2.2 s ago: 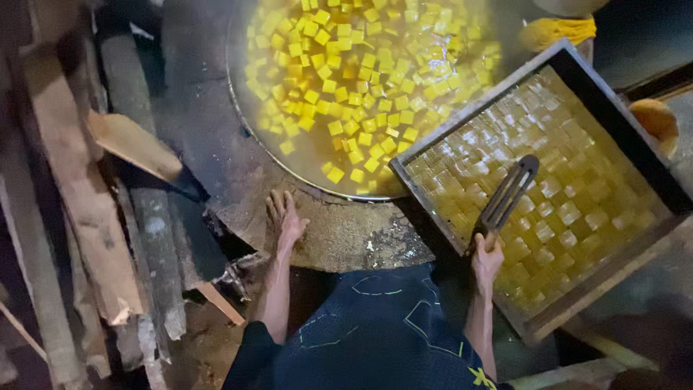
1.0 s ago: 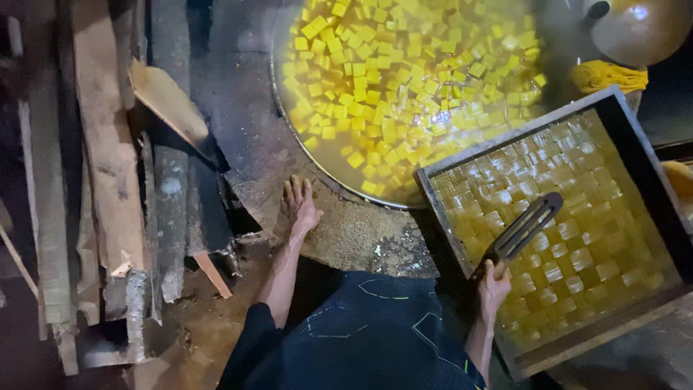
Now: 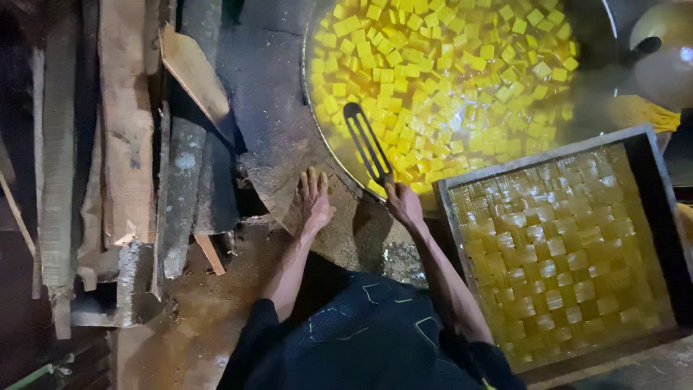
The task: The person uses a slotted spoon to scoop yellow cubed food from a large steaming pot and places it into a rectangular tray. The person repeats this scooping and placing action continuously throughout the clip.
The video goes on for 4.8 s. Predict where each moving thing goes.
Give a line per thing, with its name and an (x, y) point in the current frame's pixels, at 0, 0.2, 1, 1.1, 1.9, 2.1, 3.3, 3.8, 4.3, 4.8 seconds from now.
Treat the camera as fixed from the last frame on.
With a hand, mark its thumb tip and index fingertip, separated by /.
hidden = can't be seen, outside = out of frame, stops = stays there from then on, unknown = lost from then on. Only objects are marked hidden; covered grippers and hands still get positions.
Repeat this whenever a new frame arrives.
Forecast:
dark slotted spatula: (371, 152) (365, 147) (352, 31) (356, 53) (395, 116) (401, 118) (395, 106) (478, 154) (481, 257) (462, 250)
row of yellow tofu cubes: hidden hidden hidden hidden hidden (396, 92) (401, 90) (473, 137) (466, 220) (442, 227)
left hand: (335, 208)/(322, 173) (334, 207)/(321, 171) (335, 204)/(325, 170) (335, 206)/(324, 170) (335, 209)/(324, 171) (336, 208)/(326, 169) (338, 209)/(328, 170) (325, 207)/(318, 168) (316, 209)/(307, 170) (341, 219)/(330, 191)
right hand: (387, 185)/(391, 190) (378, 174)/(382, 188) (362, 63)/(365, 86) (370, 92)/(370, 114) (393, 139)/(396, 150) (400, 145)/(406, 154) (387, 127)/(380, 137) (482, 207)/(477, 216) (484, 297)/(489, 303) (463, 306)/(473, 298)

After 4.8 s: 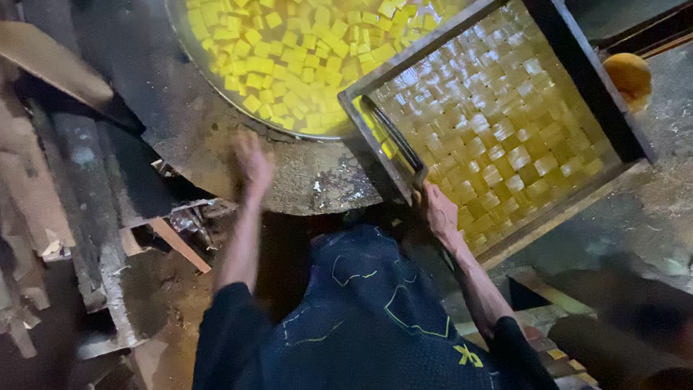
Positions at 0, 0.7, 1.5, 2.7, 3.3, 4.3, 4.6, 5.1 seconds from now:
dark slotted spatula: (398, 143) (593, 214) (552, 168) (326, 24) outside (437, 152) (459, 122) (338, 86)
wooden tray with woven bottom: (496, 128) (505, 125) (514, 111) (506, 103) stops
row of yellow tofu cubes: (380, 132) (392, 108) (403, 81) (396, 79) stops
row of yellow tofu cubes: hidden hidden hidden outside outside (416, 132) stops
left hand: (275, 157)/(253, 134) (404, 128)/(376, 108) (415, 107)/(420, 77) (308, 144)/(272, 105) (294, 144)/(273, 110) (317, 145)/(288, 110) (313, 116)/(293, 94) (311, 107)/(288, 83)
right hand: (417, 194)/(424, 184) (516, 225)/(537, 240) (511, 208)/(507, 216) (336, 47)/(348, 59) (350, 39)/(353, 49) (442, 205)/(452, 198) (447, 183)/(455, 175) (354, 111)/(367, 119)

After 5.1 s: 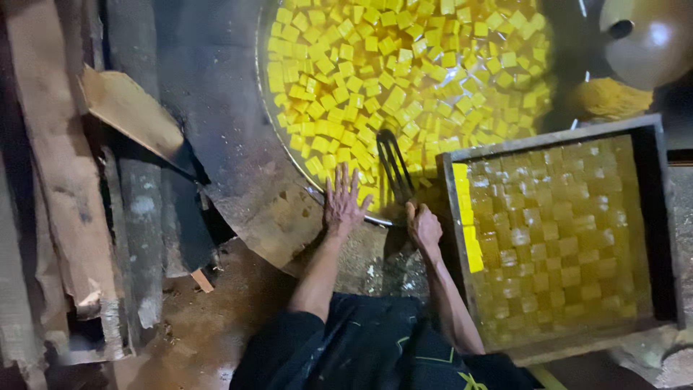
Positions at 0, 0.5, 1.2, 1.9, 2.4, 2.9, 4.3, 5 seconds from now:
dark slotted spatula: (397, 173) (392, 137) (389, 145) (380, 102) (490, 274) (489, 341) (523, 386) outside
row of yellow tofu cubes: hidden hidden (388, 134) (379, 79) (488, 246) (488, 320) stops
left hand: (371, 196)/(354, 167) (372, 187)/(354, 160) (370, 186)/(354, 160) (363, 184)/(347, 171) (374, 209)/(354, 179) (385, 213)/(365, 183) (405, 214)/(395, 190) (486, 319)/(504, 316)
right hand: (408, 204)/(417, 211) (406, 165)/(417, 171) (405, 183)/(407, 189) (393, 150)/(391, 159) (503, 328)/(499, 334) outside outside outside

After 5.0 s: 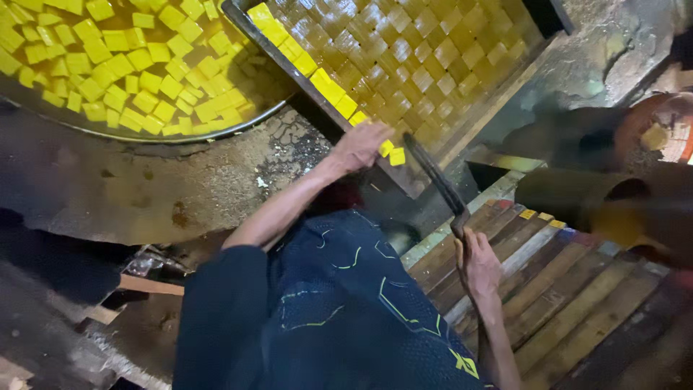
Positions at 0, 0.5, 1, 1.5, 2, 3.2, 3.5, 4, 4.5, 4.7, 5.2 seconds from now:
dark slotted spatula: (437, 184) (301, 109) (177, 88) (169, 46) (459, 182) (356, 105) (218, 116) (210, 95) (209, 83) (191, 70) (200, 77)
row of yellow tofu cubes: (381, 143) (360, 149) (360, 149) (360, 149) (393, 152) (368, 150) stops
single yellow tofu cube: hidden hidden hidden outside (450, 142) (389, 185) stops
left hand: (379, 147)/(391, 131) (186, 148)/(155, 135) (188, 149)/(160, 140) (192, 144)/(165, 130) (392, 150)/(395, 129) (237, 138)/(217, 122) (205, 150)/(176, 138) (198, 150)/(167, 143) stops
right hand: (457, 243)/(465, 228) (320, 158)/(318, 148) (206, 108)/(220, 119) (231, 103)/(234, 106) (474, 235)/(478, 235) (392, 166)/(393, 158) (267, 140)/(276, 142) (232, 115)/(242, 119) (222, 101)/(239, 102) (202, 85)/(219, 87) (220, 94)/(235, 95)

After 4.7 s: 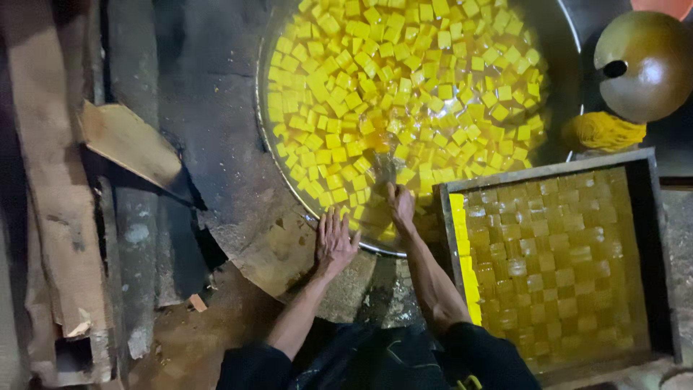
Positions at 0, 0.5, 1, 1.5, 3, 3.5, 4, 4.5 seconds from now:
dark slotted spatula: (387, 168) (390, 177) (375, 154) (425, 171) (379, 192) (366, 176) (361, 191) (352, 176)
row of yellow tofu cubes: hidden (383, 152) (366, 124) (419, 129) (455, 216) stops
left hand: (358, 232)/(343, 213) (360, 236)/(345, 214) (358, 236)/(344, 214) (367, 228)/(354, 208) (342, 220)/(324, 199) (340, 220)/(323, 197) (340, 216)/(323, 194) (339, 214)/(321, 192)
right hand: (387, 184)/(392, 189) (395, 200)/(400, 204) (386, 183)/(391, 185) (441, 235)/(440, 230) (409, 244)/(409, 244) (382, 208)/(387, 214) (374, 219)/(385, 221) (366, 203)/(370, 211)

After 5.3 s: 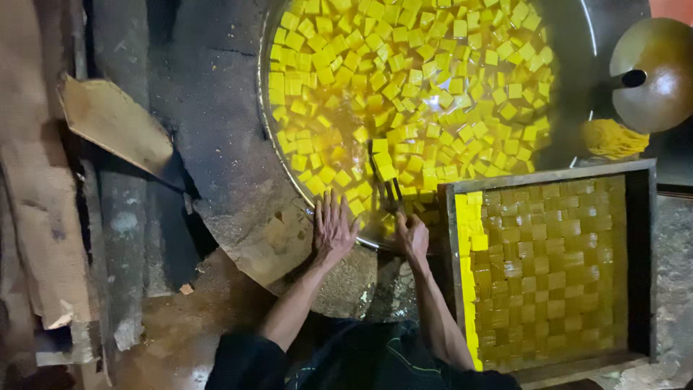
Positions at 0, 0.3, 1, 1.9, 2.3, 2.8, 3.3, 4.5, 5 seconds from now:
dark slotted spatula: (387, 184) (385, 167) (413, 144) (484, 304) (470, 299) (385, 217) (374, 169) (365, 168) (371, 151)
row of yellow tofu cubes: (383, 160) (380, 139) (400, 102) (457, 269) (447, 269) (471, 277) stops
left hand: (359, 217)/(342, 194) (359, 218)/(340, 195) (357, 219)/(342, 196) (438, 265)/(436, 242) (434, 265)/(429, 241) (346, 230)/(332, 208) (346, 224)/(328, 204) stops
right hand: (398, 214)/(404, 223) (394, 195)/(400, 201) (416, 199)/(423, 198) (470, 363)/(481, 357) (467, 352)/(476, 344) (408, 259)/(409, 258) (381, 190)/(388, 192) (376, 187)/(383, 191) (376, 171)/(381, 179)

